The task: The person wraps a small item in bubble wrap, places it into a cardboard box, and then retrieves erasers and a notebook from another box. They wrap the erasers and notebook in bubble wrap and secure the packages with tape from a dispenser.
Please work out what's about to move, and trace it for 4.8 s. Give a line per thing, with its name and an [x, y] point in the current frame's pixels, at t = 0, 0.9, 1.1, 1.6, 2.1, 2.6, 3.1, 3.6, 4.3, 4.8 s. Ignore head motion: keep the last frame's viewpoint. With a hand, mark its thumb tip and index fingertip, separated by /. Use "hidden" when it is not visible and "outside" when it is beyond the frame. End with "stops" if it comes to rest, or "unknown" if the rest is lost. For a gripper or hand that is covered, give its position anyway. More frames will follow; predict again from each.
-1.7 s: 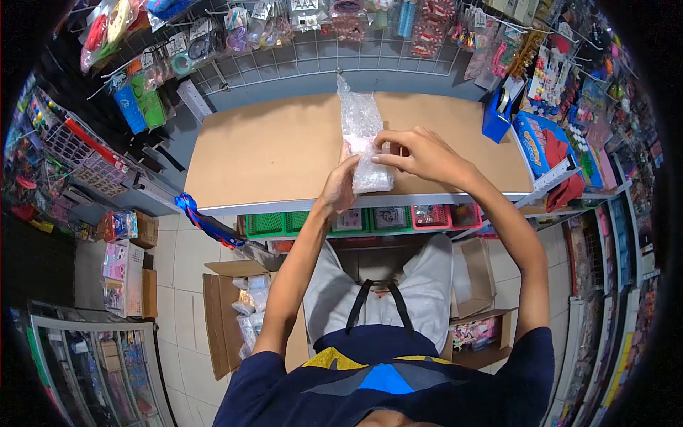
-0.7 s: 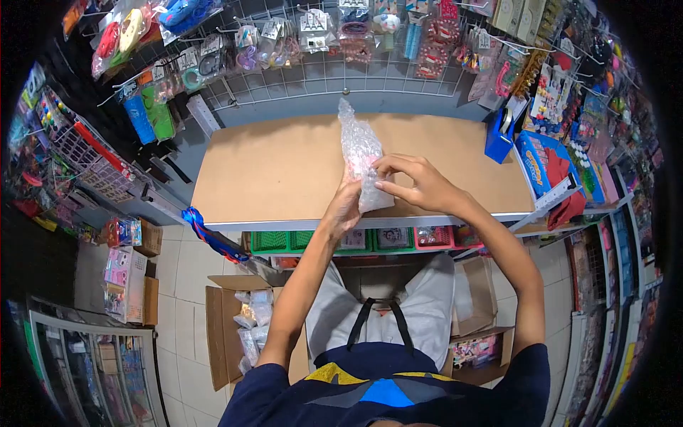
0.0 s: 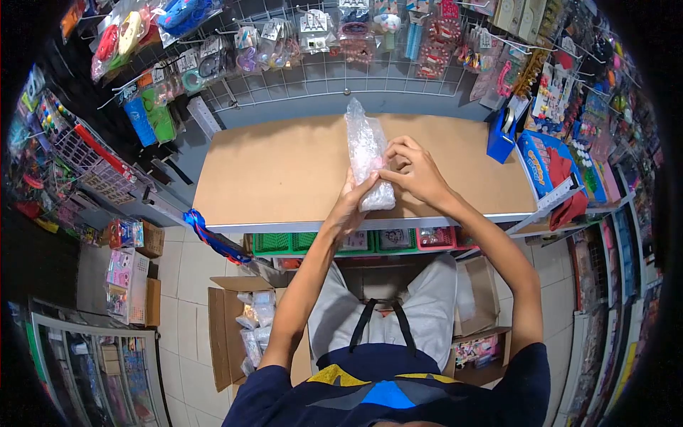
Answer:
bubble-wrapped pink eraser pack: [369, 164] [375, 158] [386, 156] [388, 163] [385, 162] [389, 162] [391, 164] [386, 164] [377, 182] [388, 169]
left hand: [374, 173]/[370, 159] [374, 175]/[374, 157] [378, 174]/[372, 151] [379, 186]/[383, 160] [378, 185]/[395, 174] [380, 186]/[398, 174] [379, 181]/[381, 161] [384, 176]/[381, 163] [362, 162]/[371, 152] [378, 150]/[372, 144]
right hand: [379, 172]/[387, 157] [407, 155]/[418, 121] [407, 140]/[407, 112] [395, 133]/[391, 126] [391, 127]/[385, 118] [395, 159]/[401, 153] [400, 144]/[405, 138] [399, 143]/[394, 128] [399, 195]/[385, 185] [397, 186]/[398, 174]

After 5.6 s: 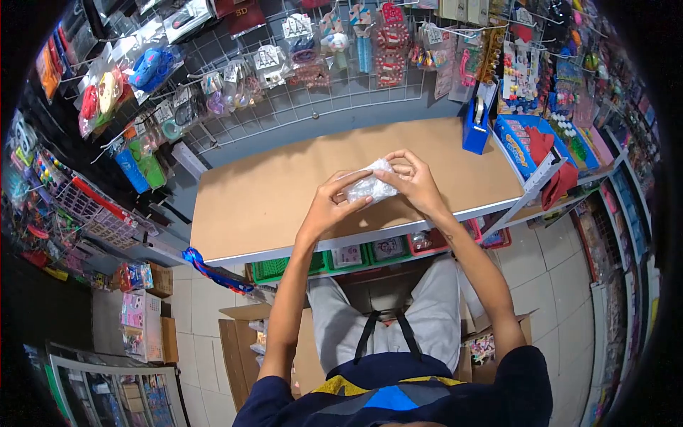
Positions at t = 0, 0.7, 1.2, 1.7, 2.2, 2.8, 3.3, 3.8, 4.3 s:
bubble-wrapped pink eraser pack: [370, 185] [370, 189] [370, 189] [370, 190] [369, 189] [368, 190] [358, 183] [354, 183] [351, 183]
piece of clear tape: hidden hidden hidden [479, 130] [479, 131] [462, 165] [375, 170] [366, 176] hidden
left hand: [370, 201]/[368, 173] [366, 202]/[365, 179] [366, 203]/[366, 179] [366, 202]/[365, 180] [367, 203]/[365, 179] [366, 204]/[365, 180] [359, 196]/[357, 177] [359, 198]/[354, 174] [356, 192]/[350, 176]
right hand: [379, 175]/[381, 160] [478, 120]/[486, 133] [480, 122]/[483, 126] [477, 134]/[477, 138] [478, 135]/[480, 137] [461, 166]/[461, 162] [380, 175]/[377, 170] [370, 176]/[371, 174] [368, 178]/[370, 175]

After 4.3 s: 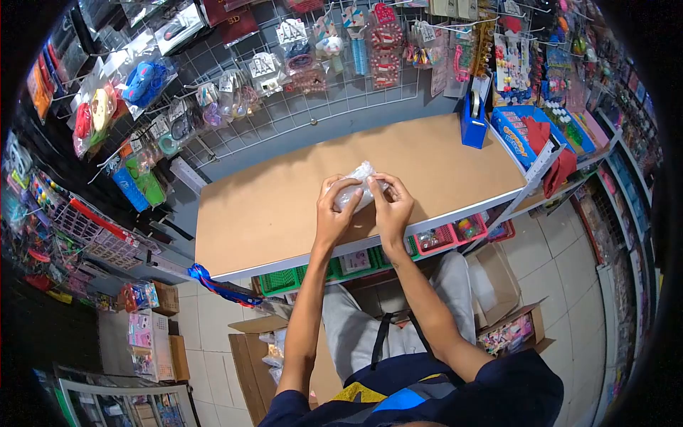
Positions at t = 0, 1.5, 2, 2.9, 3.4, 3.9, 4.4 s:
bubble-wrapped pink eraser pack: [356, 187] [370, 197] [364, 197] [282, 371] [288, 394] [299, 383] hidden
left hand: [362, 196]/[355, 180] [375, 196]/[356, 179] [357, 196]/[352, 182] [284, 370]/[281, 369] [285, 394]/[290, 392] [309, 384]/[304, 388] [340, 274]/[329, 269]
right hand: [373, 181]/[375, 177] [386, 186]/[385, 178] [382, 240]/[380, 214] [381, 200]/[378, 192] [379, 199]/[379, 191] [381, 198]/[379, 190] [456, 294]/[455, 290]

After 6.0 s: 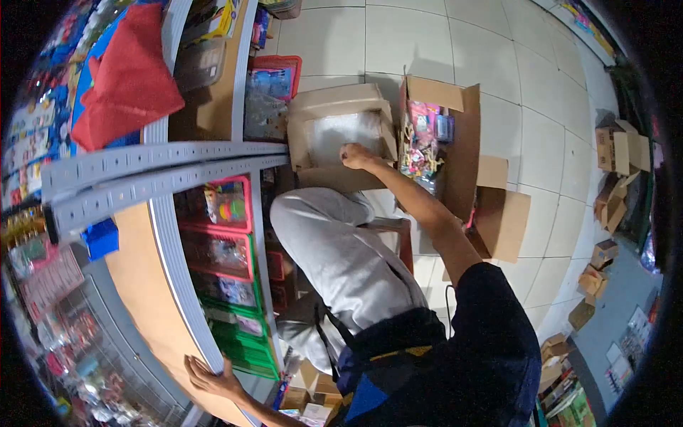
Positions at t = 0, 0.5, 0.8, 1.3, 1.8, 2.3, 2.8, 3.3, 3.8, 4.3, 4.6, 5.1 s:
bubble wrap sheet: [341, 137] [341, 137] [343, 132] [348, 121] [272, 235] [312, 237] stops
right hand: [347, 155]/[345, 153] [367, 148]/[370, 150] unknown

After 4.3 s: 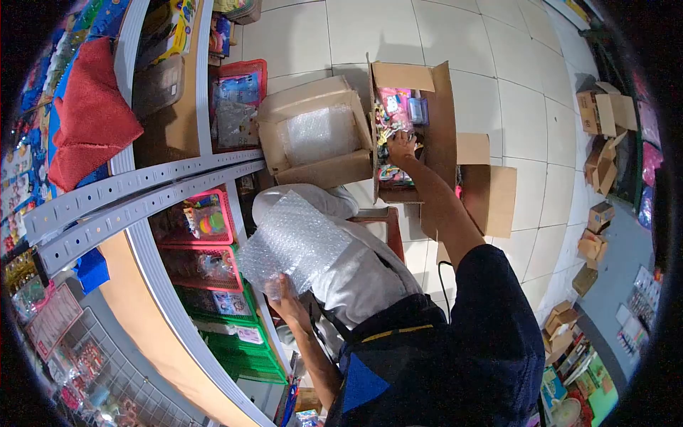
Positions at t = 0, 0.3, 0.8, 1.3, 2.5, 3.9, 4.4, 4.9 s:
bubble wrap sheet: [292, 242] [292, 244] [292, 241] [290, 244] [264, 268] [175, 388] [186, 386] [187, 392]
dark blue spiral notebook: hidden hidden hidden [395, 162] [410, 159] [126, 314] [149, 323] [130, 306]
mint green spiral notebook: hidden hidden hidden hidden [395, 154] [103, 373] [147, 369] [147, 369]
left hand: [282, 278]/[277, 276] [282, 279]/[275, 277] [282, 278]/[273, 275] [278, 279]/[275, 276] [268, 295]/[259, 291] [195, 410]/[188, 407] [206, 399]/[202, 411] [206, 404]/[203, 413]
right hand: [390, 159]/[393, 141] [392, 168]/[393, 138] [400, 152]/[406, 138] [400, 165]/[396, 152] [410, 155]/[411, 146] [99, 305]/[96, 309] [132, 327]/[115, 306] [151, 327]/[122, 305]

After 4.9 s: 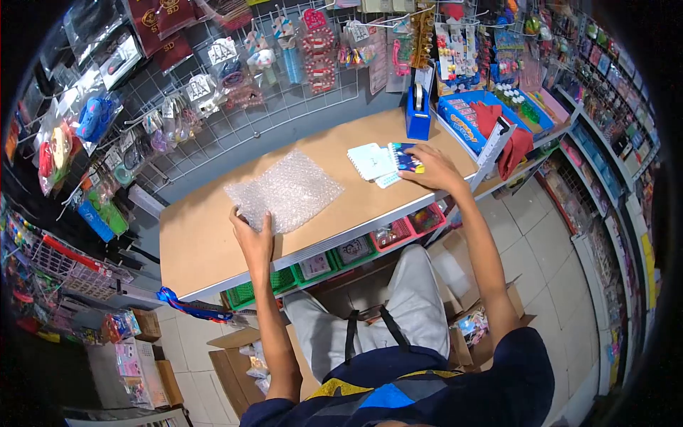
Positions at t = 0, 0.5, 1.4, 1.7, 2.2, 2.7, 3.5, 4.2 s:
mint green spiral notebook: [370, 161] [368, 152] [285, 204] [287, 204] [291, 199] [289, 200] [288, 198] [283, 204]
light blue patterned spiral notebook: [385, 177] [362, 164] [379, 168] stops
left hand: [267, 214]/[239, 205] [261, 214]/[231, 205] [270, 231]/[261, 214] [271, 233]/[263, 214] [271, 234]/[266, 214] [271, 234]/[266, 215] [280, 237]/[260, 215] [271, 235]/[257, 205]
right hand: [403, 176]/[409, 151] [368, 168]/[377, 148] [294, 229]/[298, 198] [293, 223]/[300, 191] [287, 223]/[303, 187] [290, 226]/[303, 194] [289, 219]/[291, 176] [286, 226]/[287, 187]

